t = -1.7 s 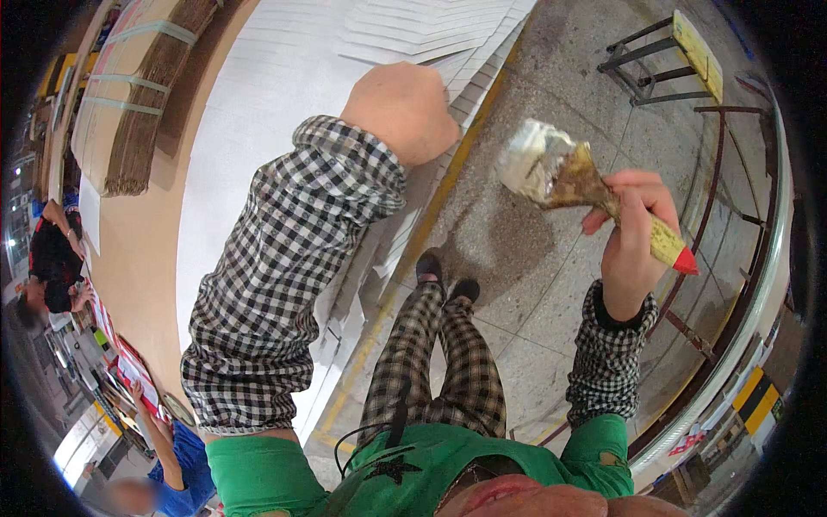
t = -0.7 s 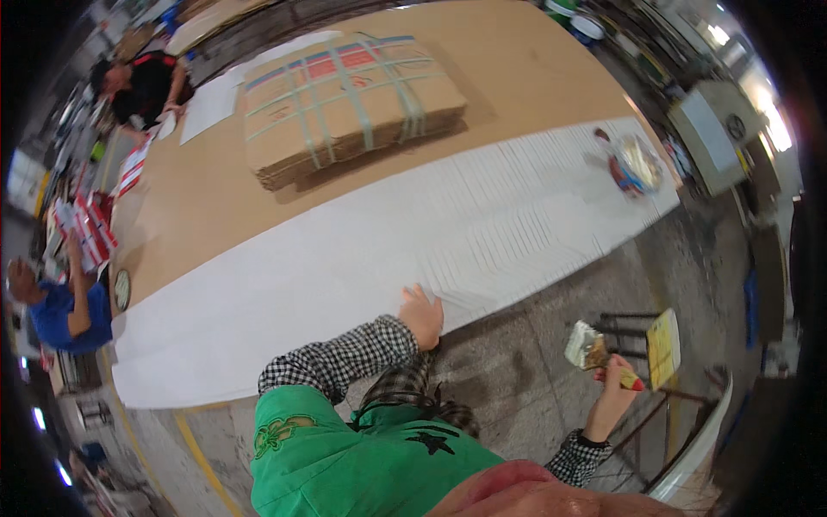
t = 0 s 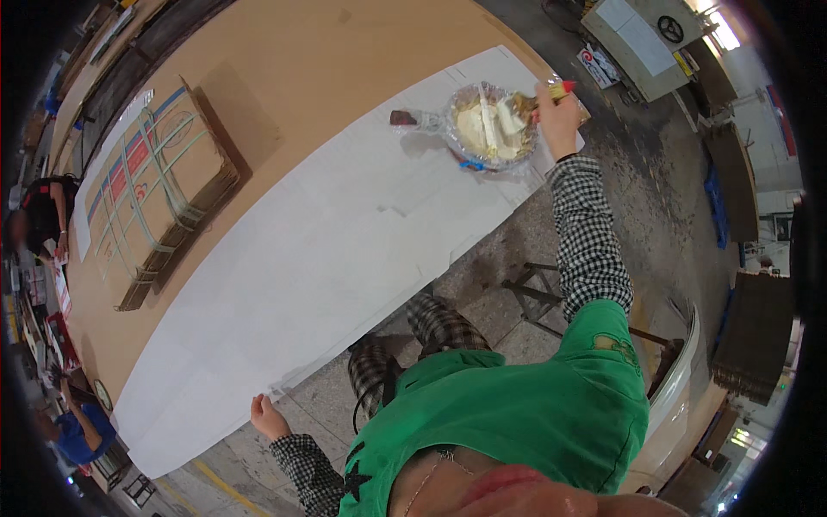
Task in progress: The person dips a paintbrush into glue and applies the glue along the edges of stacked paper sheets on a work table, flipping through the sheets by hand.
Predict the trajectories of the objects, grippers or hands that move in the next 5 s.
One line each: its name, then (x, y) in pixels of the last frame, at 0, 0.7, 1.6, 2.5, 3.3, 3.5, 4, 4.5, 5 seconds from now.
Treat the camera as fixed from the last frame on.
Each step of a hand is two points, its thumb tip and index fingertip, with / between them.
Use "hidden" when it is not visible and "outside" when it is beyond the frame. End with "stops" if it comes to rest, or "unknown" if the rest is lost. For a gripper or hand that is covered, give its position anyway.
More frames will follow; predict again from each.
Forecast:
paintbrush with red-tipped yellow handle: (530, 105) (525, 118) (547, 91) (582, 321) (531, 354) (541, 348) (543, 342) (524, 360) (516, 363)
fanned stack of white paper sheets: (329, 252) (329, 252) (329, 252) (329, 252) (301, 231) (318, 241) (349, 256) (350, 260) (345, 269)
left hand: (263, 393)/(260, 390) (282, 384)/(282, 381) (279, 399)/(278, 398) (306, 385)/(286, 356) (393, 295)/(370, 226) (397, 300)/(390, 256) (443, 308)/(432, 292) (446, 317)/(437, 301) (442, 321)/(434, 301)
right hand: (539, 84)/(540, 95) (538, 99)/(533, 111) (583, 86)/(570, 93) (626, 331)/(606, 326) (564, 348)/(555, 350) (573, 344)/(563, 347) (572, 337)/(561, 341) (542, 352)/(537, 357) (538, 351)/(533, 357)

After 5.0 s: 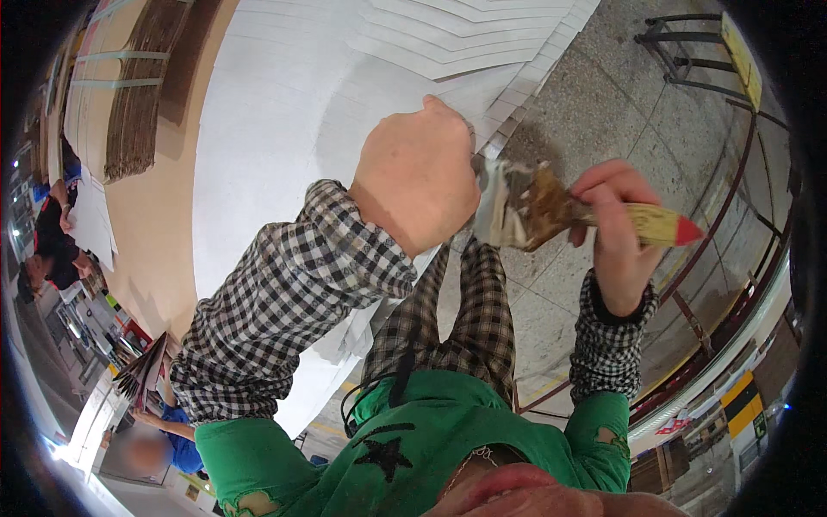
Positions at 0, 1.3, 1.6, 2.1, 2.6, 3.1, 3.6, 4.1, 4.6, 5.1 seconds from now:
paintbrush with red-tipped yellow handle: (569, 211) (562, 225) (562, 237) (598, 255) (600, 233) (595, 209) (562, 230) (557, 225) (568, 235) (544, 262)
fanned stack of white paper sheets: (310, 142) (313, 137) (313, 127) (317, 147) (327, 169) (328, 176) (332, 176) (331, 190) stops
left hand: (450, 163)/(430, 139) (462, 161)/(444, 139) (468, 147)/(446, 133) (466, 188)/(419, 114) (419, 216)/(392, 182) (416, 230)/(400, 218) (431, 225)/(417, 218) (447, 222)/(428, 214) (460, 215)/(437, 210) (468, 210)/(445, 201)
right hand: (598, 189)/(592, 199) (611, 195)/(597, 200) (586, 215)/(583, 226) (645, 247)/(626, 251) (645, 224)/(627, 225) (632, 196)/(619, 196) (595, 211)/(587, 215) (581, 218)/(577, 221) (598, 234)/(592, 238) (572, 263)/(565, 265)

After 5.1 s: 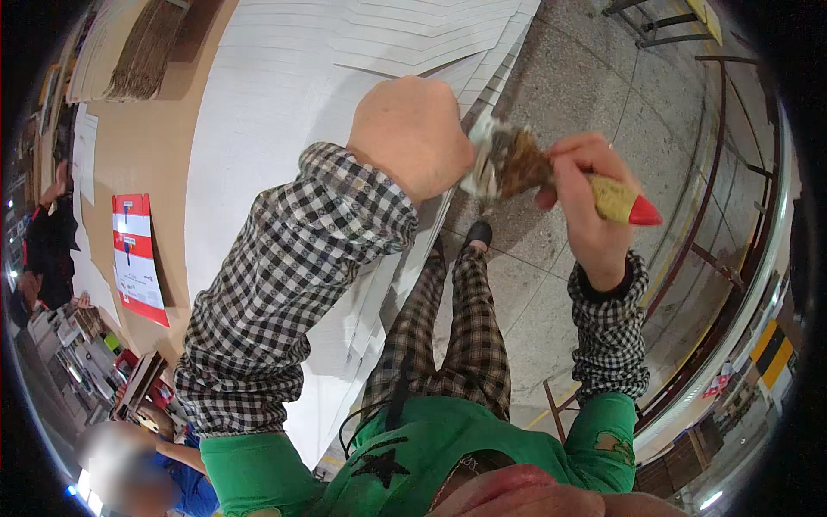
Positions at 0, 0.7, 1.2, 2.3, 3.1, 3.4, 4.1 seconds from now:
paintbrush with red-tipped yellow handle: (543, 169) (578, 200) (557, 245) (524, 158) (507, 225) (515, 219) (507, 245)
fanned stack of white paper sheets: (297, 123) (274, 124) (277, 196) (283, 192) (278, 215) (280, 212) (275, 205)
left hand: (447, 137)/(422, 135) (440, 117)/(401, 115) (395, 208)/(330, 190) (388, 224)/(363, 226) (398, 219)/(377, 217) (405, 216)/(382, 213) (410, 208)/(387, 206)
right hand: (574, 161)/(568, 168) (616, 192)/(603, 196) (593, 232)/(579, 233) (562, 141)/(554, 145) (526, 229)/(533, 228) (534, 219)/(530, 224) (520, 241)/(524, 244)

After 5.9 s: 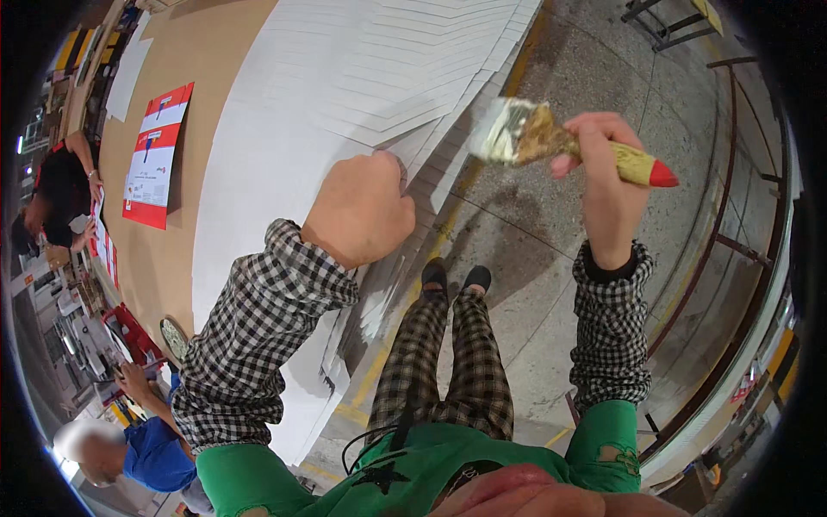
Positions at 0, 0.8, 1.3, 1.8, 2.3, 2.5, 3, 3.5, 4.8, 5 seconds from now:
paintbrush with red-tipped yellow handle: (558, 140) (547, 178) (536, 205) (516, 236) (560, 294) (524, 304) (482, 252) (486, 251) (443, 308) (440, 320)
fanned stack of white paper sheets: (310, 142) (309, 163) (305, 171) (295, 169) (297, 220) (297, 220) (274, 245) (267, 251) (265, 243) (261, 243)
left hand: (396, 195)/(380, 188) (418, 197)/(398, 191) (426, 193)/(404, 194) (425, 183)/(403, 181) (417, 262)/(368, 224) (379, 272)/(325, 235) (354, 273)/(344, 267) (361, 281)/(347, 275) (370, 266)/(355, 260) (367, 261)/(353, 256)
right hand: (579, 124)/(571, 121) (566, 181)/(563, 183) (544, 209)/(548, 206) (515, 235)/(520, 229) (586, 294)/(576, 292) (556, 299)/(547, 299) (508, 254)/(502, 250) (496, 250)/(493, 249) (451, 315)/(452, 318) (450, 326)/(452, 328)

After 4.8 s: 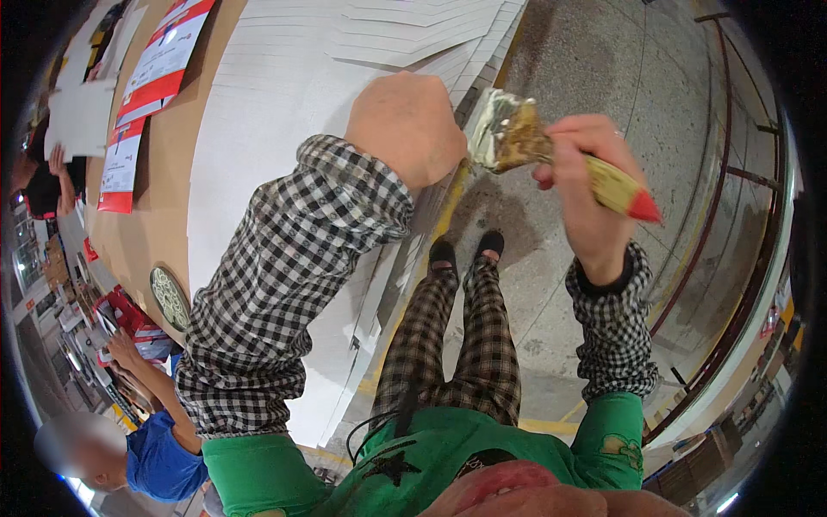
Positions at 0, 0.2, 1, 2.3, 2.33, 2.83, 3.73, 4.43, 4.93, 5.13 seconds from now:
paintbrush with red-tipped yellow handle: (543, 146) (540, 163) (564, 245) (544, 198) (537, 198) (519, 238) (502, 265) (548, 251) (510, 258) (467, 200)
fanned stack of white paper sheets: (304, 110) (296, 115) (286, 198) (274, 231) (273, 232) (283, 228) (298, 192) (273, 175) (285, 204) (289, 200)
left hand: (438, 127)/(415, 130) (432, 125)/(410, 128) (394, 241)/(340, 206) (386, 251)/(368, 247) (386, 251)/(368, 248) (408, 242)/(387, 239) (423, 209)/(403, 205) (400, 181)/(376, 182) (373, 264)/(318, 230) (355, 268)/(323, 257)
right hand: (553, 153)/(553, 158) (554, 167)/(555, 171) (591, 241)/(576, 241) (562, 204)/(559, 210) (557, 203)/(554, 209) (536, 244)/(542, 249) (519, 259)/(522, 259) (583, 251)/(572, 248) (525, 238)/(524, 200) (462, 178)/(471, 119)

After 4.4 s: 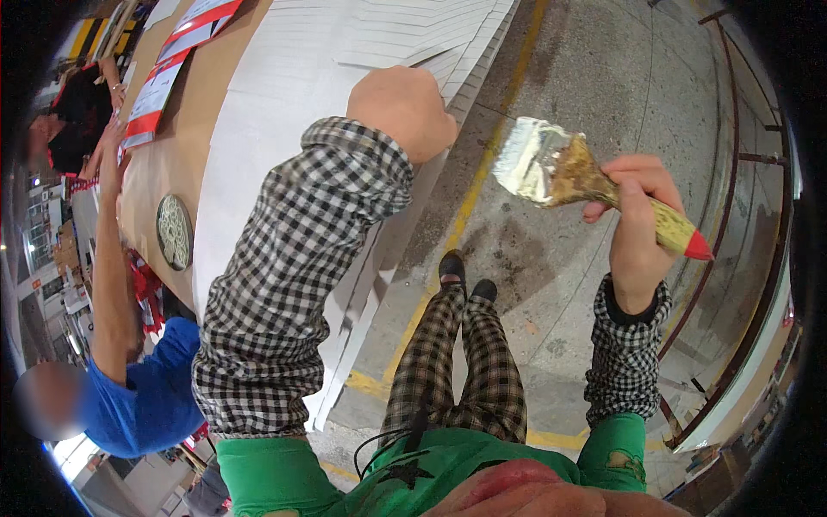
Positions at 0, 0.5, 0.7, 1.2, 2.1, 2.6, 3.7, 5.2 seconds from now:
paintbrush with red-tipped yellow handle: (592, 182) (549, 205) (502, 152) (493, 96) (592, 221) (568, 173) (522, 227) (549, 295)
fanned stack of white paper sheets: (304, 103) (311, 142) (317, 131) (308, 122) (296, 138) (303, 140) (285, 163) (274, 216)
left hand: (435, 118)/(409, 122) (398, 214)/(343, 174) (380, 211)/(346, 197) (361, 190)/(339, 185) (394, 183)/(374, 175) (399, 195)/(374, 191) (407, 191)/(384, 191) (374, 273)/(340, 250)
right hand: (628, 181)/(616, 180) (564, 182)/(562, 145) (497, 127)/(506, 73) (485, 100)/(500, 43) (621, 197)/(613, 204) (597, 157)/(594, 161) (542, 225)/(547, 230) (594, 289)/(582, 291)

